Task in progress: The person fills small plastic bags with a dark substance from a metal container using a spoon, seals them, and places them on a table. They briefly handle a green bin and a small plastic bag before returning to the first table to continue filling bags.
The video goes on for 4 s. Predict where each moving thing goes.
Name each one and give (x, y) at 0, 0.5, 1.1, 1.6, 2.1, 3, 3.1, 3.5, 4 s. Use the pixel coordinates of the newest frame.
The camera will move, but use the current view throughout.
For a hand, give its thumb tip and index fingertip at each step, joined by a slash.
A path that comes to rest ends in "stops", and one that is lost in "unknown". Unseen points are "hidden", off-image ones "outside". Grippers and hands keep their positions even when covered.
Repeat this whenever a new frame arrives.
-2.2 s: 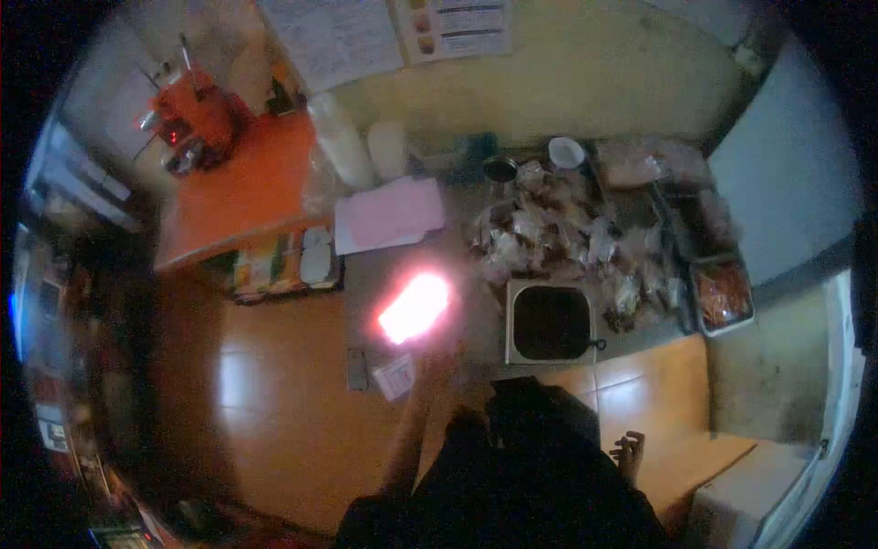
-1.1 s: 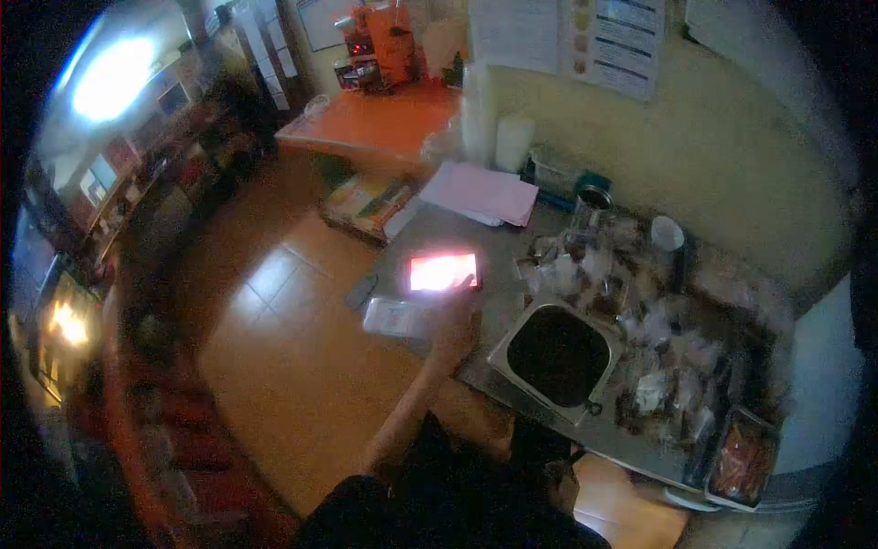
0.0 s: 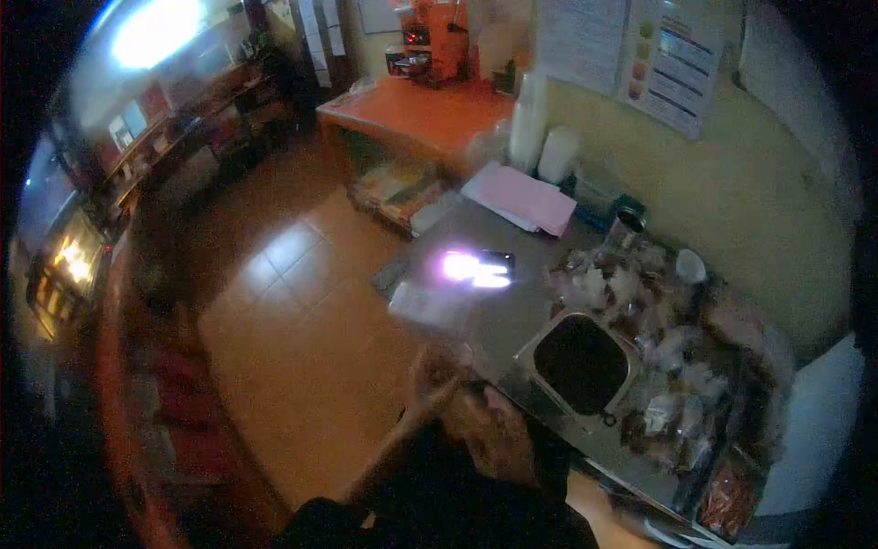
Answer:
black long-handled spoon: (604, 410) (604, 410) (604, 410) (604, 410) (604, 410) (604, 410) (604, 410) (605, 415) (599, 389)
small clear plastic bag: (453, 368) (450, 394) (472, 408) (454, 405) (481, 413) (505, 414) (511, 419) (501, 407) (501, 416)
left hand: (456, 369)/(451, 357) (436, 411)/(446, 398) (463, 421)/(463, 416) (455, 431)/(446, 384) (470, 319)/(470, 281) (498, 425)/(515, 388) (509, 422)/(519, 387) (517, 418)/(509, 385) (521, 433)/(514, 398)
right hand: (470, 421)/(474, 399) (465, 412)/(469, 407) (471, 423)/(474, 415) (464, 406)/(464, 398) (494, 416)/(499, 413) (503, 412)/(517, 407) (512, 413)/(525, 408) (609, 410)/(630, 402) (603, 395)/(603, 379)

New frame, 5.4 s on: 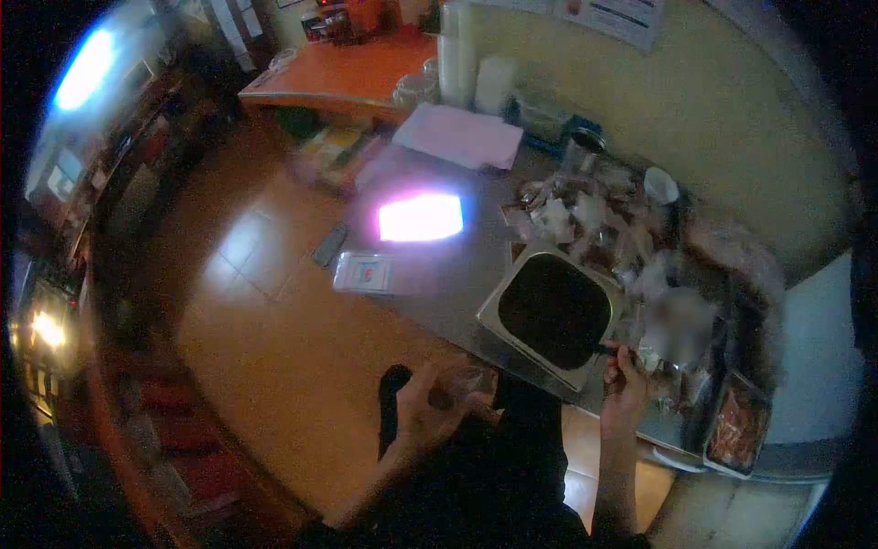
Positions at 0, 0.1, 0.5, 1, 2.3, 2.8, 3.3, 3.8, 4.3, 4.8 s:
black long-handled spoon: (598, 347) (601, 348) (625, 327) (629, 328) (656, 315) (657, 294) (619, 328) (574, 363) stops
small clear plastic bag: (465, 384) (460, 377) (442, 320) (534, 277) (591, 278) (559, 278) (563, 297) (580, 321) (581, 332) (574, 327)
left hand: (476, 394)/(458, 363) (475, 386)/(457, 352) (487, 313)/(457, 262) (554, 292)/(527, 232) (603, 304)/(580, 238) (572, 301)/(561, 241) (571, 325)/(571, 280) (568, 302)/(565, 297) (576, 315)/(573, 309) (558, 301)/(557, 294)
right hand: (624, 347)/(616, 346) (628, 350)/(620, 346) (670, 343)/(658, 337) (685, 361)/(675, 348) (704, 398)/(700, 377) (709, 352)/(701, 334) (567, 335)/(590, 303) (602, 320)/(611, 318) (594, 323)/(600, 317) (590, 334)/(603, 337)

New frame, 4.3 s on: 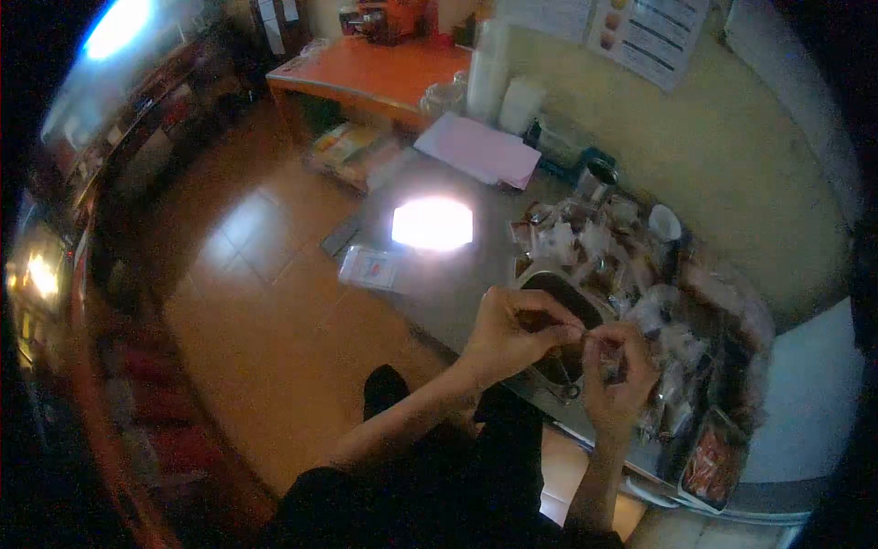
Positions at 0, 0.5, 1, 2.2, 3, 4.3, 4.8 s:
small clear plastic bag: hidden hidden hidden hidden (439, 264) (438, 377) (463, 388)
left hand: (576, 331)/(574, 326) (561, 317)/(561, 310) (581, 347)/(576, 338) (370, 330)/(381, 339) (387, 372)/(357, 372) (436, 397)/(431, 380) (444, 395)/(430, 362)
right hand: (592, 340)/(599, 335) (587, 351)/(599, 355) (602, 341)/(606, 339) (425, 365)/(430, 361) (438, 275)/(446, 272) (437, 397)/(442, 387) (483, 388)/(488, 379)

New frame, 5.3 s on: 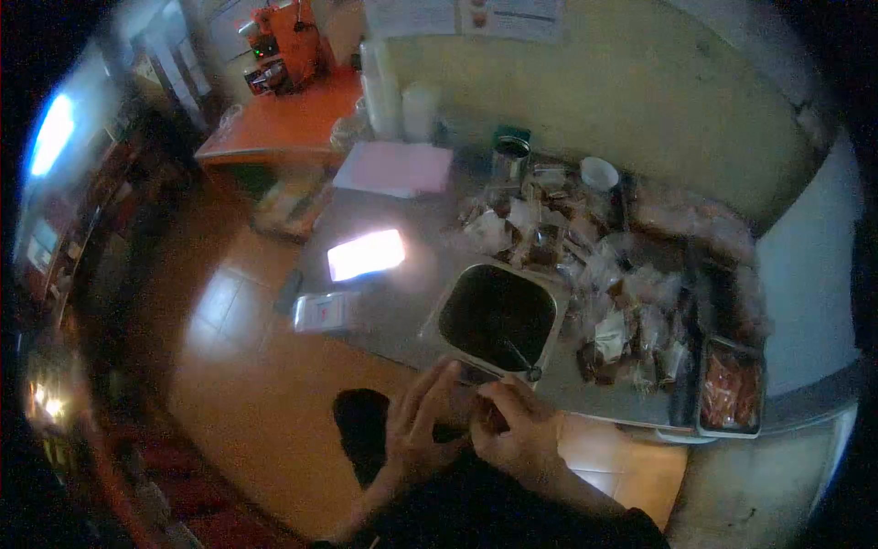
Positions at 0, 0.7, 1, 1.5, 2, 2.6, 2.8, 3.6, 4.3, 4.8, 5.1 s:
black long-handled spoon: (520, 357) (532, 341) (530, 351) (554, 347) (572, 295) (595, 287) (594, 287) (559, 314) (538, 353) stops
small clear plastic bag: (464, 402) (435, 404) (435, 405) (406, 386) (443, 293) (499, 292) (512, 293) (519, 292) (493, 308) (511, 354) (506, 351)
left hand: (464, 407)/(443, 367) (452, 409)/(423, 380) (446, 403)/(417, 375) (430, 387)/(398, 360) (476, 306)/(430, 253) (521, 307)/(470, 241) (537, 305)/(483, 237) (536, 300)/(489, 235) (514, 322)/(483, 288) (484, 338)/(478, 332) (479, 335)/(476, 332)
right hand: (483, 400)/(481, 390) (538, 328)/(536, 320) (527, 346)/(525, 342) (579, 341)/(568, 341) (653, 323)/(642, 321) (674, 338)/(668, 325) (677, 337)/(671, 325) (626, 409)/(626, 382) (564, 345)/(571, 324) (537, 345)/(545, 338) (528, 346)/(539, 337)

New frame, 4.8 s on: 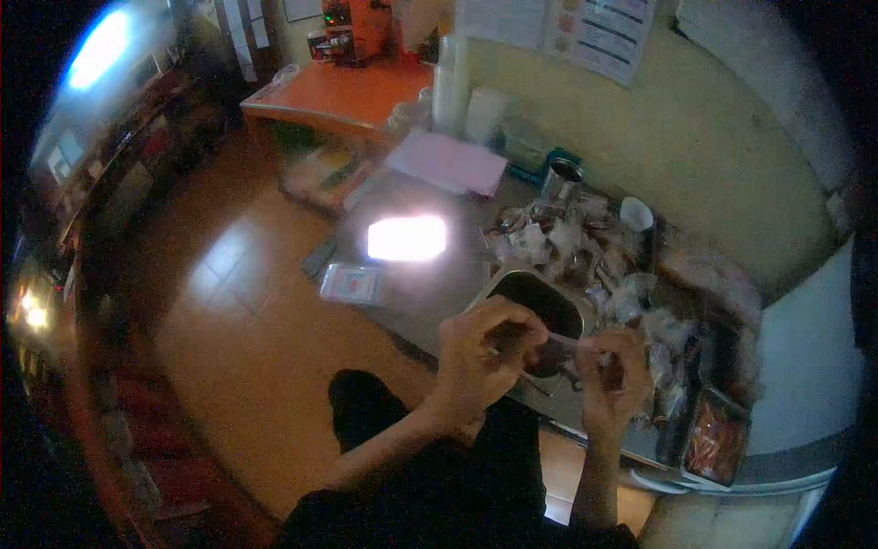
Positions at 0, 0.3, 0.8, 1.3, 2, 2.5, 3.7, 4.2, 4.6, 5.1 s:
small clear plastic bag: (553, 354) (551, 350) (553, 370) (544, 373) (641, 372) (602, 355) hidden hidden hidden hidden
small clear plastic bag: hidden hidden hidden hidden hidden hidden (374, 347) (426, 370) (441, 361) (480, 388)
left hand: (538, 334)/(535, 327) (534, 330)/(533, 326) (552, 351)/(553, 348) (545, 353)/(541, 348) (530, 320)/(531, 305) (524, 308)/(532, 296) (369, 345)/(372, 337) (422, 391)/(421, 367) (419, 381)/(407, 342) (474, 401)/(475, 344)
right hand: (578, 350)/(587, 345) (573, 349)/(585, 342) (574, 366)/(586, 351) (568, 373)/(580, 357) (609, 369)/(633, 341) (651, 334)/(651, 330) (394, 365)/(396, 352) (431, 396)/(431, 373) (452, 379)/(463, 363) (494, 389)/(496, 378)

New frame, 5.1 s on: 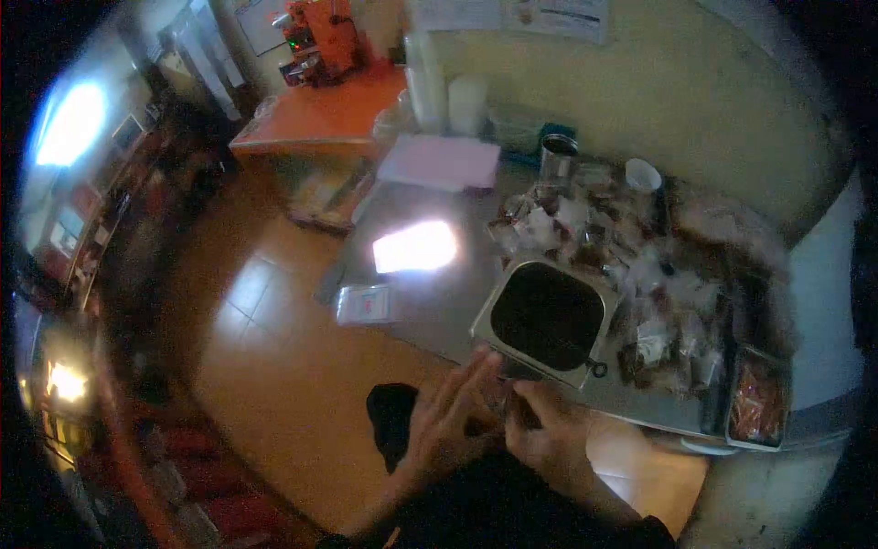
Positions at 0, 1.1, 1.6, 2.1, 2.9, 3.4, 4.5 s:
black long-handled spoon: (587, 361) (581, 350) (601, 342) (623, 290) (641, 283) (660, 282) (601, 342)
small clear plastic bag: (498, 397) (491, 396) (455, 378) (503, 291) (562, 291) (577, 283) (539, 307)
left hand: (497, 408)/(485, 354) (509, 404)/(488, 376) (481, 375)/(453, 346) (533, 304)/(501, 253) (586, 309)/(542, 237) (591, 305)/(555, 232) (564, 321)/(534, 280)
right hand: (513, 397)/(513, 386) (583, 346)/(581, 337) (628, 337)/(619, 340) (702, 323)/(693, 320) (723, 334)/(715, 321) (738, 353)/(732, 335) (635, 343)/(629, 336)

